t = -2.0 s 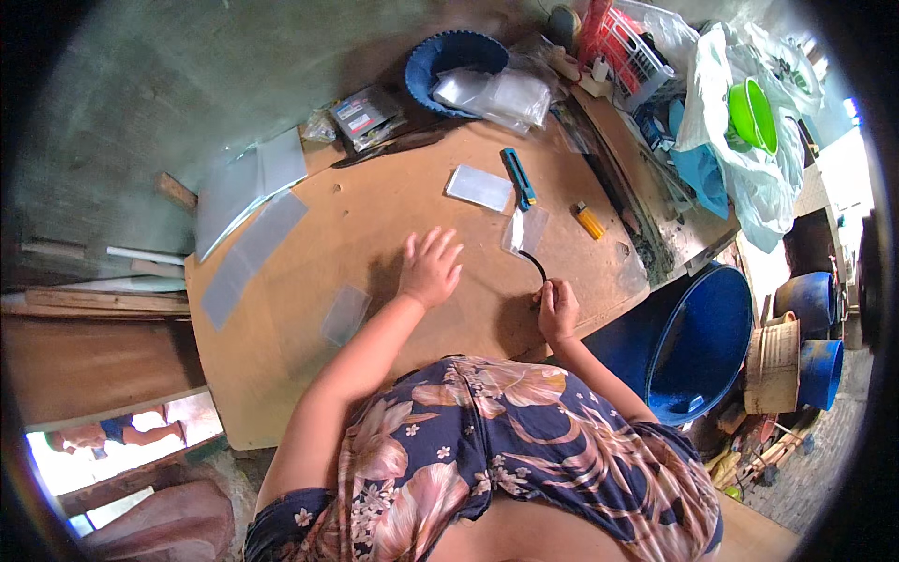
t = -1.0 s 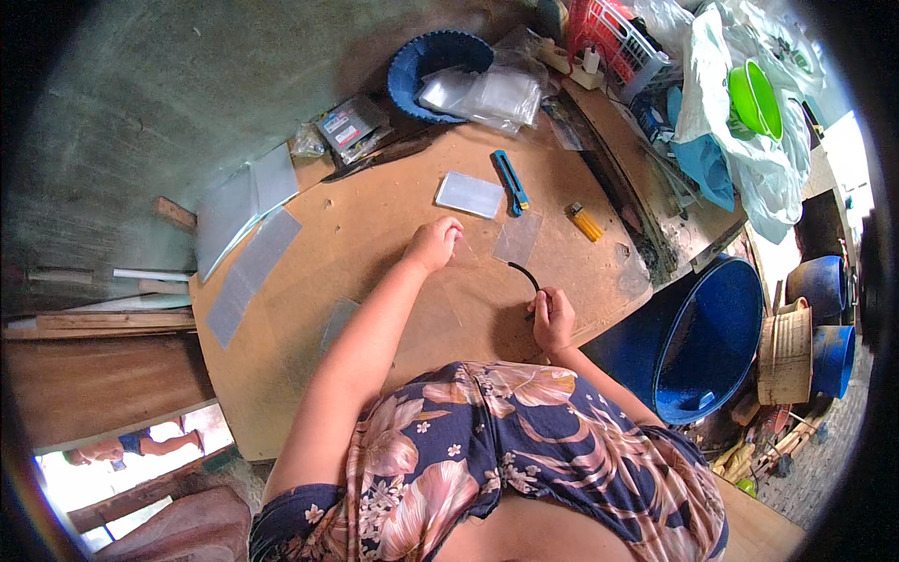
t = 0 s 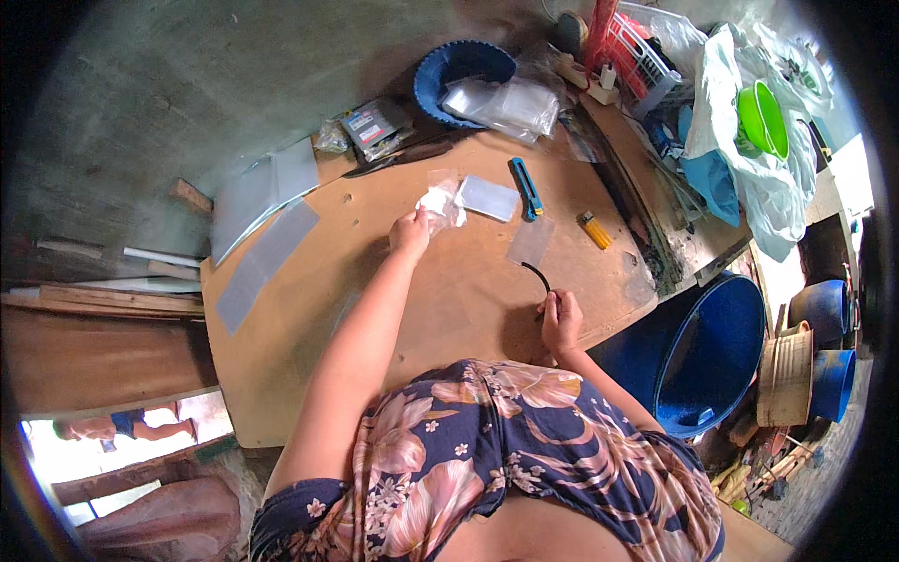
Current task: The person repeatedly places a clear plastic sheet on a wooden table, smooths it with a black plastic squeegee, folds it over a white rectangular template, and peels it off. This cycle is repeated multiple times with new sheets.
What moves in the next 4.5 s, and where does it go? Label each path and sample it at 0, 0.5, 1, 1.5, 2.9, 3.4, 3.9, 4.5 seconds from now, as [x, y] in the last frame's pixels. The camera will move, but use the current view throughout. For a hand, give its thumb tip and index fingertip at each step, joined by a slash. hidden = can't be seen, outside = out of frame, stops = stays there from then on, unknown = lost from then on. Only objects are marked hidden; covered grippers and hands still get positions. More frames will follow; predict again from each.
curved black tool: [544, 278] [545, 280] [566, 272] [342, 297] [318, 348] [298, 345] [276, 341] [274, 341]
small clear plastic piece: [441, 204] [386, 233] [313, 300] [281, 339] hidden hidden hidden hidden
left hand: [425, 210]/[426, 221] [359, 240]/[360, 246] [301, 305]/[296, 294] [289, 360]/[283, 337] [296, 339]/[290, 316] stops
right hand: [550, 295]/[550, 297] [556, 287]/[554, 290] [579, 276]/[573, 281] [401, 278]/[398, 284] [366, 343]/[366, 347] [350, 340]/[354, 339] [324, 333]/[330, 328] [317, 334]/[327, 329]

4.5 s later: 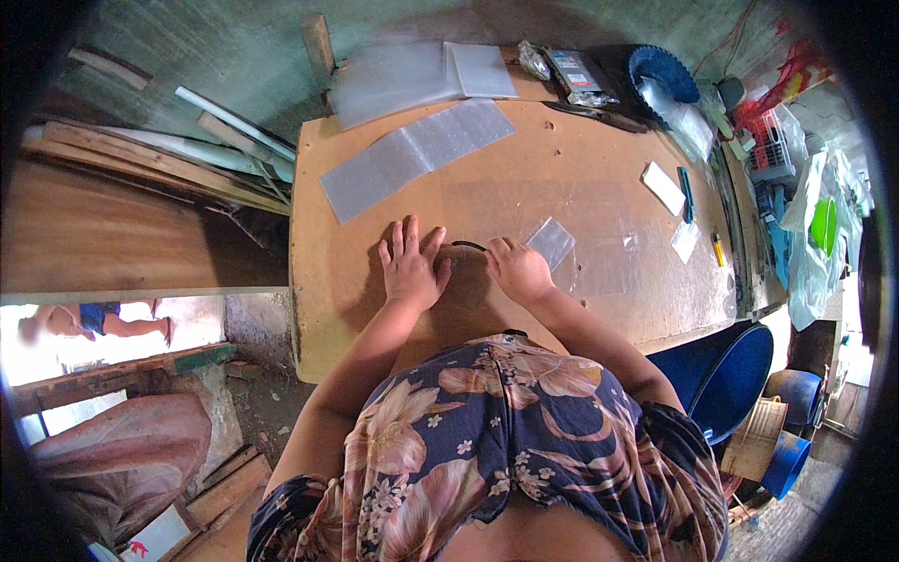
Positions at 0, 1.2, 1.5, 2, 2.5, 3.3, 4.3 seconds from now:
curved black tool: [479, 247] [539, 218] [681, 259] [729, 307] [726, 295] [730, 304] [730, 304]
small translucent stack of plastic pieces: [551, 243] [551, 243] [551, 243] [551, 243] [551, 243] [524, 255] [505, 221]
left hand: [443, 261]/[440, 229] [443, 261]/[439, 227] [452, 269]/[453, 242] [481, 305]/[486, 269] [495, 307]/[496, 276] stops
right hand: [489, 254]/[497, 252] [552, 235]/[550, 238] [683, 268]/[678, 271] [721, 314]/[723, 313] [721, 301]/[723, 297] [537, 265]/[512, 241] [502, 226]/[495, 220]

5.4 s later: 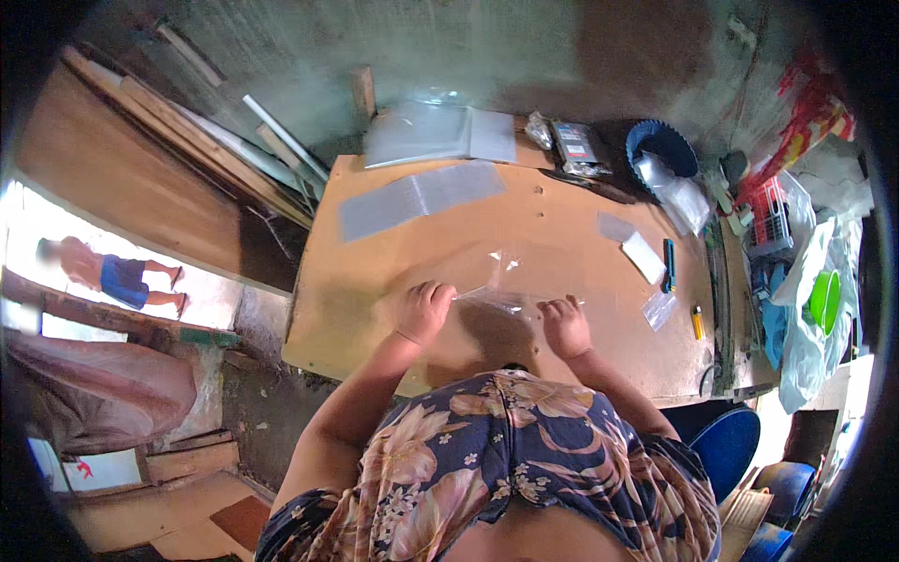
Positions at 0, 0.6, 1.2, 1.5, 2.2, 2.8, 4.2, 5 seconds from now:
long translucent stack of plastic sheets: [419, 195] [419, 195] [419, 195] [425, 194] [479, 206] [500, 288] [456, 160] [456, 160]
long clear plastic sheet: [492, 281] [299, 177] [334, 240] [345, 253] [358, 257] stops
long clear plastic sheet: hidden hidden hidden hidden hidden hidden [594, 254] [559, 298]
left hand: [451, 300]/[448, 293] [226, 211]/[225, 202] [342, 295]/[332, 278] [352, 300]/[340, 280] [367, 315]/[359, 295] [509, 277]/[510, 268] [567, 281]/[555, 286] [543, 282]/[533, 293]
right hand: [542, 320]/[538, 305] [385, 137]/[380, 129] [427, 223]/[411, 195] [439, 216]/[434, 205] [482, 207]/[483, 206] [497, 289]/[508, 287] [616, 271]/[645, 251] [604, 294]/[606, 295]

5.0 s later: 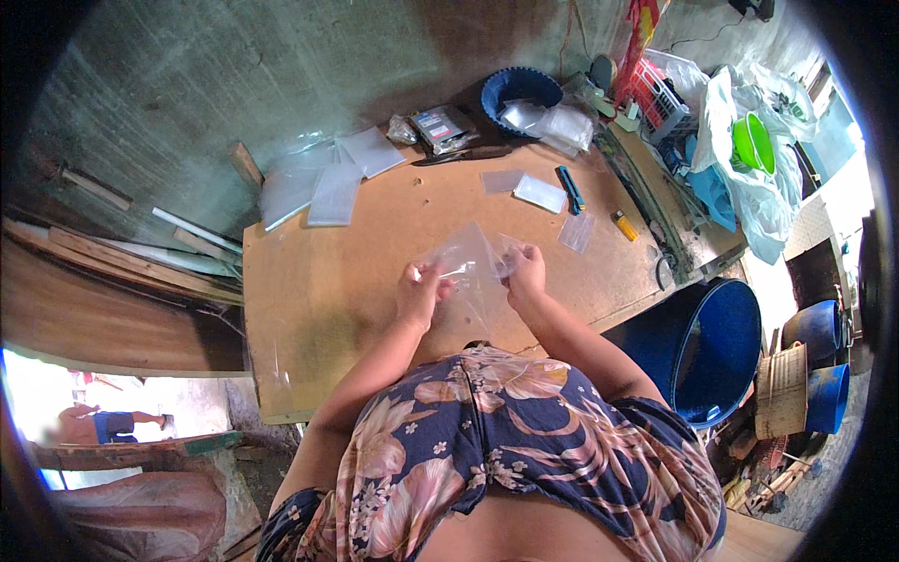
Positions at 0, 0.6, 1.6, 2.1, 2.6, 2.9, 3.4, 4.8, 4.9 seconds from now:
long clear plastic sheet: [466, 270] [452, 289] [454, 279] [439, 278] [430, 285] stops
small clear plastic piece: hidden hidden hidden hidden hidden hidden [530, 198] [507, 258] [508, 258]
left hand: [441, 262]/[439, 276] [416, 272]/[397, 264] [450, 316]/[447, 279] [406, 315]/[405, 268] [460, 315]/[446, 271] [455, 320]/[438, 272] [508, 375]/[560, 288] [498, 272]/[493, 249] [500, 272]/[495, 247]
right hand: [510, 247]/[514, 247] [495, 285]/[507, 308] [493, 262]/[504, 232] [492, 264]/[498, 236] [463, 264]/[458, 249] [473, 250]/[468, 227] [533, 188]/[532, 177] [524, 281]/[523, 259] [527, 280]/[525, 257]

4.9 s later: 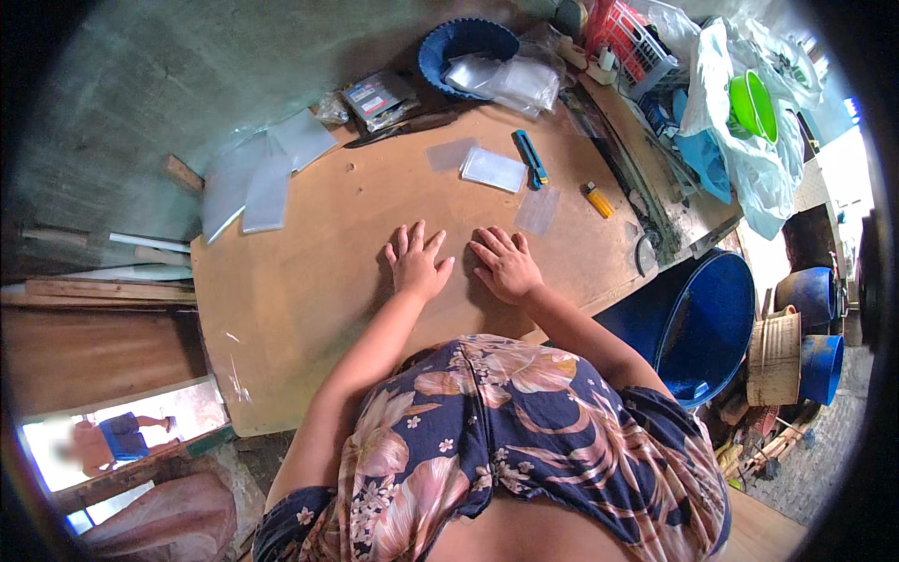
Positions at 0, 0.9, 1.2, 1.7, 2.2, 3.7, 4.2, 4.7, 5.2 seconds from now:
curved black tool: [636, 253] [636, 253] [640, 242] [618, 211] [482, 240] [561, 236] [557, 241] [560, 236] [569, 228]
small clear plastic piece: hidden hidden hidden hidden hidden hidden [449, 159] [382, 201] [299, 292]
right hand: [480, 270]/[477, 244] [504, 260]/[504, 234] [625, 242]/[644, 238] [614, 221]/[615, 220] [494, 246]/[499, 245] [567, 254]/[564, 259] [566, 260]/[564, 263] [569, 255]/[567, 258] [580, 241]/[579, 244]

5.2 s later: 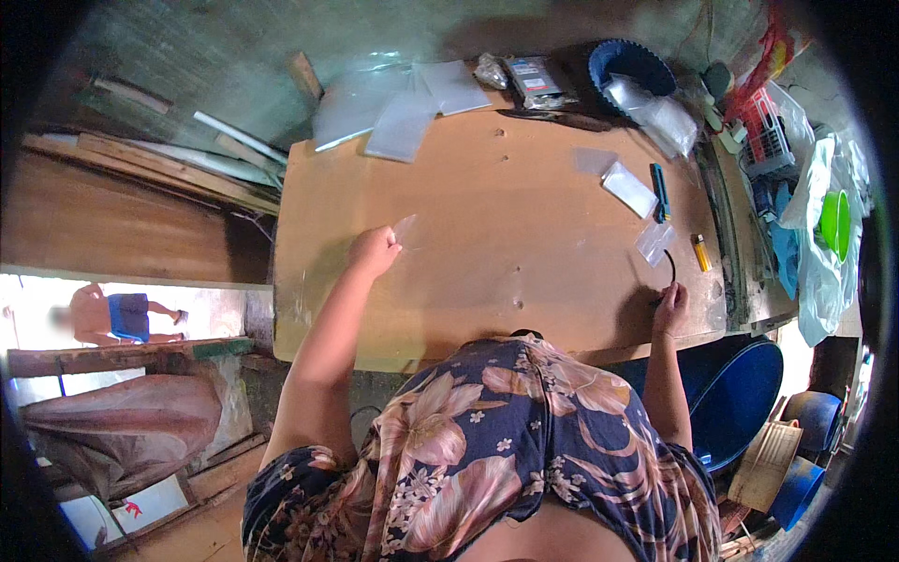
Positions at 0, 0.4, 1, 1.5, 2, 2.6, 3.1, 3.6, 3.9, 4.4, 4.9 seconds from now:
curved black tool: [673, 268] [690, 286] [628, 255] [458, 246] [422, 246] [422, 246] [477, 235] [714, 321] [716, 303] [716, 313] [716, 313]
long clear plastic sheet: [482, 246] [482, 246] [482, 246] [482, 246] [482, 246] [482, 246] [482, 246] [482, 246] [482, 246] [504, 261] [327, 229]
small clear plastic piece: [403, 232] [378, 234] [377, 247] [377, 247] [377, 247] [377, 247] [377, 247] hidden hidden hidden hidden
left hand: [400, 247]/[389, 241] [395, 244]/[391, 215] [397, 268]/[397, 240] stops
right hand: [674, 284]/[671, 286] [687, 299]/[681, 301] [629, 272]/[621, 273] [477, 256]/[479, 253] [436, 254]/[444, 249] [437, 257]/[443, 251] [495, 251]/[498, 245] [710, 324]/[708, 327] [713, 309]/[715, 311] [626, 268]/[651, 237] [354, 182]/[352, 176]

